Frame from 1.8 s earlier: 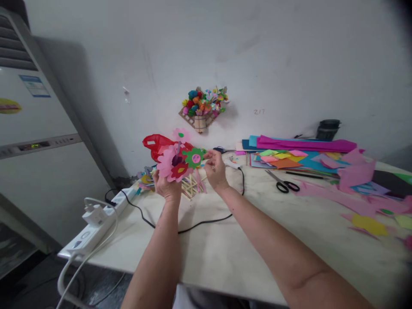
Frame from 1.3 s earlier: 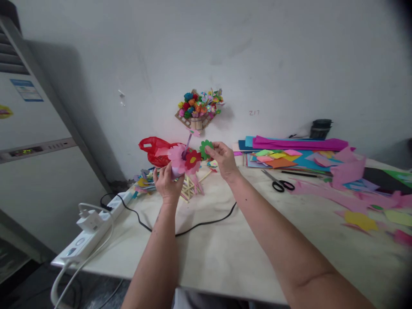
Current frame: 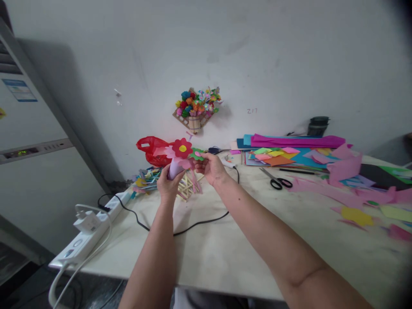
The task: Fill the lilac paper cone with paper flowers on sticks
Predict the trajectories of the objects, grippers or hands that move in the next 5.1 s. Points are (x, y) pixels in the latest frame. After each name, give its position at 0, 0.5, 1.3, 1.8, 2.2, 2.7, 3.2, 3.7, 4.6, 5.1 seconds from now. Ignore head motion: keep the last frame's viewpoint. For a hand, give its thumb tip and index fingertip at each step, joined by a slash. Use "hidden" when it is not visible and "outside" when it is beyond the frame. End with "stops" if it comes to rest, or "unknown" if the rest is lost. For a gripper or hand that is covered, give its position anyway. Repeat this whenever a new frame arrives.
lilac paper cone with pink petal rim: (176, 167) (174, 169) (177, 176) (182, 174) (183, 175) (180, 173) (175, 166) stops
green paper flower with pink center: (196, 155) (187, 157) (184, 150) (192, 153) (196, 151) (188, 163) (183, 172) (182, 168) (185, 176) (185, 168)
red paper flower with yellow center: (182, 149) (173, 146) (173, 147) (182, 149) (193, 147) (189, 147) (187, 146) (185, 147) (185, 148) (181, 147)
pink paper flower with green center: (191, 134) (190, 136) (197, 140) hidden hidden hidden (197, 141) (194, 140) (194, 140) (189, 139)
left hand: (184, 170)/(173, 165) (183, 171)/(175, 166) (183, 173)/(181, 172) (190, 177)/(185, 171) (192, 177)/(186, 170) (190, 175)/(184, 170) (190, 177)/(185, 171) (191, 175)/(183, 167) (189, 176)/(183, 171) (188, 174)/(181, 168)
right hand: (199, 154)/(197, 155) (190, 155)/(192, 163) (198, 152)/(197, 155) (189, 161)/(190, 160) (191, 156)/(191, 153) (193, 161)/(193, 167) (189, 165)/(181, 164) (190, 165)/(182, 165) (186, 164)/(181, 169) (196, 160)/(182, 158)

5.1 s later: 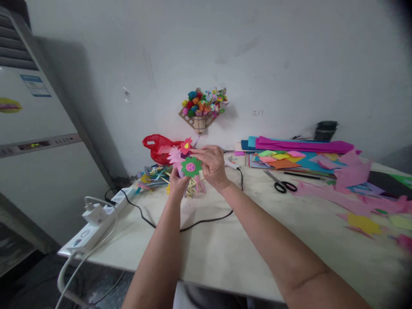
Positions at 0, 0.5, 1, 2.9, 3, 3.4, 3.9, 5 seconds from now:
lilac paper cone with pink petal rim: (178, 166) (180, 169) (185, 178) (173, 177) (172, 177) (176, 175) (175, 173) (182, 174)
green paper flower with pink center: (191, 167) (196, 158) (189, 155) (179, 154) (180, 154) (185, 151) (184, 151) (168, 147)
red paper flower with yellow center: (187, 146) (182, 145) hidden (157, 152) (158, 151) (163, 150) (161, 150) (183, 145)
pink paper flower with green center: (196, 138) (194, 135) (207, 138) (177, 134) (178, 134) (184, 134) (181, 133) (194, 138)
left hand: (193, 172)/(187, 166) (190, 170)/(184, 166) (188, 175)/(189, 173) (181, 173)/(174, 167) (181, 173)/(174, 166) (185, 174)/(178, 168) (184, 174)/(177, 168) (183, 173)/(182, 169)
right hand: (202, 159)/(189, 157) (211, 152)/(202, 149) (212, 153)/(207, 150) unknown

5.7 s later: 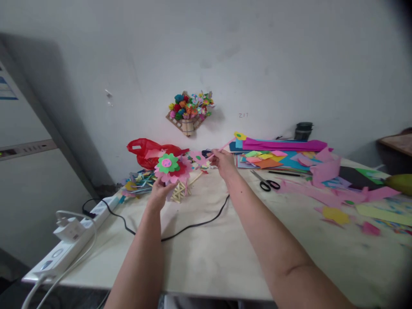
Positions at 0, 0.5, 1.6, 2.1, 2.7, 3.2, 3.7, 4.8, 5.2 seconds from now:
green paper flower with pink center: (167, 163) (167, 165) (175, 166) (178, 166) (181, 166) (180, 166) (181, 166) stops
pink paper flower with green center: (199, 158) (199, 160) (206, 165) (206, 167) stops
yellow paper flower with green center: (239, 136) (246, 136) (233, 127) (228, 137) (223, 142) (210, 148) (212, 148) (209, 152) (207, 151)
right hand: (213, 149)/(214, 151) (218, 146)/(214, 145) (202, 146)/(199, 152) (200, 151)/(202, 161) (204, 150)/(205, 160) (198, 157)/(202, 163) (203, 152)/(206, 152) (201, 161)/(203, 160) (202, 159)/(203, 160)

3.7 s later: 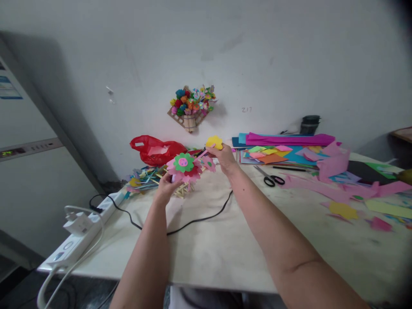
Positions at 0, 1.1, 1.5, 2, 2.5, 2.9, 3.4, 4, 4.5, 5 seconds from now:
green paper flower with pink center: (183, 162) (186, 163) (186, 164) (186, 163) (188, 162) (190, 163) (189, 161) (176, 148) (186, 148) (184, 149)
pink paper flower with green center: (209, 164) (210, 166) (210, 165) (210, 164) (210, 167) (211, 168) (209, 170) (190, 158) (190, 156) (194, 162)
yellow paper flower with green center: (214, 143) (211, 147) (209, 146) (209, 148) (208, 150) (208, 151) (205, 155) (200, 148) (203, 148) (199, 153)
right hand: (205, 147)/(208, 147) (203, 156)/(205, 155) (204, 155)/(205, 155) (204, 153)/(206, 155) (203, 159)/(206, 158) (202, 160)/(206, 159) (201, 163)/(204, 163) (207, 140)/(201, 148) (200, 151)/(197, 147) (196, 156)/(195, 156)

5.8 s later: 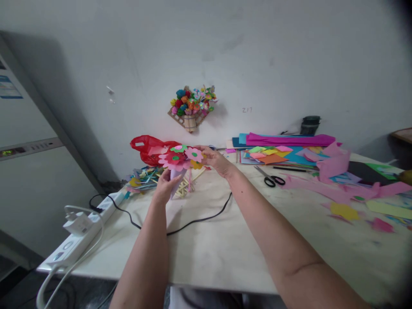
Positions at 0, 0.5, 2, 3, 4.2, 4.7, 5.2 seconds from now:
lilac paper cone with pink petal rim: (176, 176) (175, 176) (159, 174) (160, 174) (172, 171) (176, 169) (180, 170)
green paper flower with pink center: (179, 149) (176, 150) (143, 158) (150, 157) (185, 154) hidden hidden
red paper flower with yellow center: (176, 158) (175, 160) (157, 157) (162, 154) (170, 147) (179, 147) (187, 152)
pink paper flower with green center: (194, 154) (194, 154) (160, 139) (158, 138) hidden hidden hidden
yellow paper flower with green center: (196, 163) hidden (165, 143) (162, 141) (167, 137) (168, 139) (175, 140)
lilac paper flower on pink stick: hidden hidden hidden hidden (221, 133) (215, 122) (238, 134)
left hand: (182, 176)/(178, 167) (183, 178)/(178, 169) (172, 171)/(159, 169) (169, 172)/(158, 172) (182, 173)/(166, 169) (182, 172)/(171, 167) (185, 175)/(174, 169)
right hand: (197, 161)/(196, 159) (198, 160)/(192, 155) (192, 185)/(192, 185) (192, 174)/(188, 172) (211, 154)/(209, 156) (214, 140)/(212, 148) (211, 143)/(213, 149)

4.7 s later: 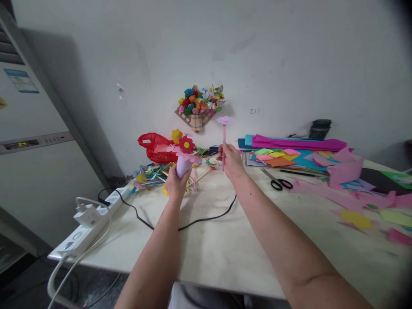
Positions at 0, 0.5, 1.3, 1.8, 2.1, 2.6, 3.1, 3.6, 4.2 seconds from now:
red paper flower with yellow center: (186, 145) (194, 150) (196, 151) (199, 154) (198, 154) (194, 153) (191, 152) (195, 153) (193, 155)
pink paper flower with green center: hidden hidden hidden hidden (200, 140) (193, 137) (190, 137) (195, 138) (194, 139)
yellow paper flower with green center: (176, 136) (183, 138) (184, 139) (189, 140) (187, 139) (182, 139) (179, 139) (183, 139) (182, 141)
lilac paper flower on pink stick: (225, 121) (248, 134) (245, 137) (241, 137) (230, 140) (232, 146) (221, 144) (215, 148) (212, 150)
right hand: (223, 139)/(220, 147) (220, 142)/(221, 148) (216, 148)/(217, 151) (213, 150)/(214, 153) (205, 155)/(207, 158) (207, 152)/(209, 157) (204, 154)/(206, 157) (199, 156)/(204, 165) (200, 158)/(205, 163)

